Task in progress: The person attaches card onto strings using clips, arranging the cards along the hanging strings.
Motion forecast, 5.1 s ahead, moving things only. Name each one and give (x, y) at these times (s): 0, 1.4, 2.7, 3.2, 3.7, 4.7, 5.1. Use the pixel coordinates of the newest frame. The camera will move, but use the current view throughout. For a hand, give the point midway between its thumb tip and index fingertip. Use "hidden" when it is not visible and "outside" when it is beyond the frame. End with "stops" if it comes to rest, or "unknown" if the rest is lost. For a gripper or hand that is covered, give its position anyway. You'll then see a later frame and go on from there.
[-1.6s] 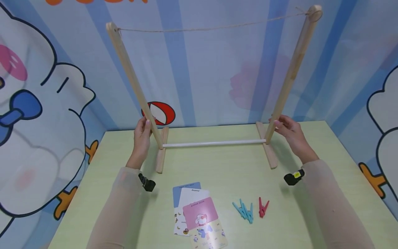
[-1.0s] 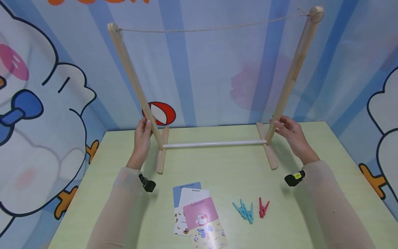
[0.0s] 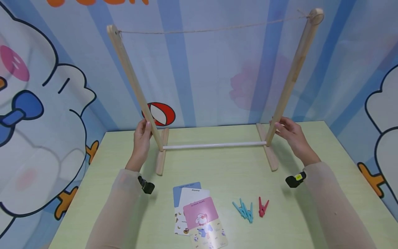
wooden rack with string: (215, 145) (215, 149) (216, 152) (216, 153) (216, 155) (217, 158) (217, 159)
left hand: (154, 120) (153, 124) (152, 127) (153, 128) (152, 129) (152, 132) (152, 133)
right hand: (268, 122) (270, 125) (272, 130) (273, 131) (274, 132) (276, 135) (276, 136)

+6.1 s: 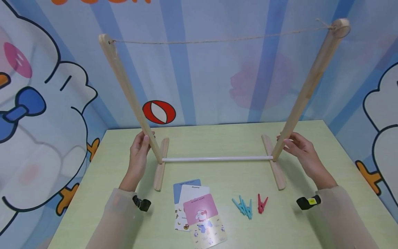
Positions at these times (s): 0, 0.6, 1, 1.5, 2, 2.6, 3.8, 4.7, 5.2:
left hand: (152, 132) (152, 133) (152, 134) (151, 135) (150, 135) (142, 142) (165, 165) (188, 188) (191, 197)
right hand: (277, 137) (277, 138) (277, 139) (278, 140) (278, 140) (285, 149) (268, 178) (258, 187) (254, 189)

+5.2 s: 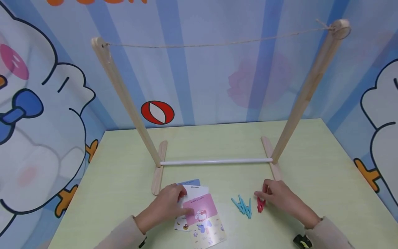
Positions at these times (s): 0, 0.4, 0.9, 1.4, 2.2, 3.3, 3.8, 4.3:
pink and yellow card: (204, 220) (204, 220) (204, 220) (205, 219) (204, 220) (204, 220) (205, 215) (207, 205)
red clothespin: (261, 205) (260, 205) (260, 204) (263, 206) (266, 205) (265, 201) (266, 198) (266, 195)
left hand: (190, 197) (191, 201) (191, 203) (192, 202) (191, 202) (189, 196) (191, 190) (193, 182)
right hand: (254, 188) (252, 189) (252, 191) (254, 191) (255, 192) (256, 187) (257, 185) (259, 182)

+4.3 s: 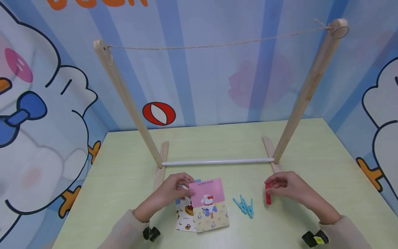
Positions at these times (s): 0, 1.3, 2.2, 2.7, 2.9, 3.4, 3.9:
pink and yellow card: (209, 205) (222, 183) (227, 170) (230, 161) (232, 158) (238, 146) (245, 135)
red clothespin: (268, 194) (274, 173) (282, 155) (282, 140) (280, 135) (280, 116) (280, 103)
left hand: (194, 182) (206, 164) (212, 153) (214, 145) (215, 140) (222, 131) (227, 120)
right hand: (260, 182) (268, 163) (277, 147) (278, 134) (276, 130) (278, 113) (280, 100)

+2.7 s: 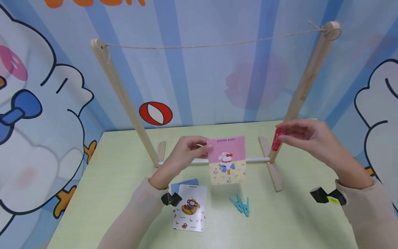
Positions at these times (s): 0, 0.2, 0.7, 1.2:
pink and yellow card: (227, 160) (228, 157) (235, 146) (241, 135)
red clothespin: (277, 139) (276, 134) (276, 116) (275, 102)
left hand: (211, 145) (212, 140) (219, 130) (224, 119)
right hand: (273, 134) (272, 130) (274, 113) (275, 100)

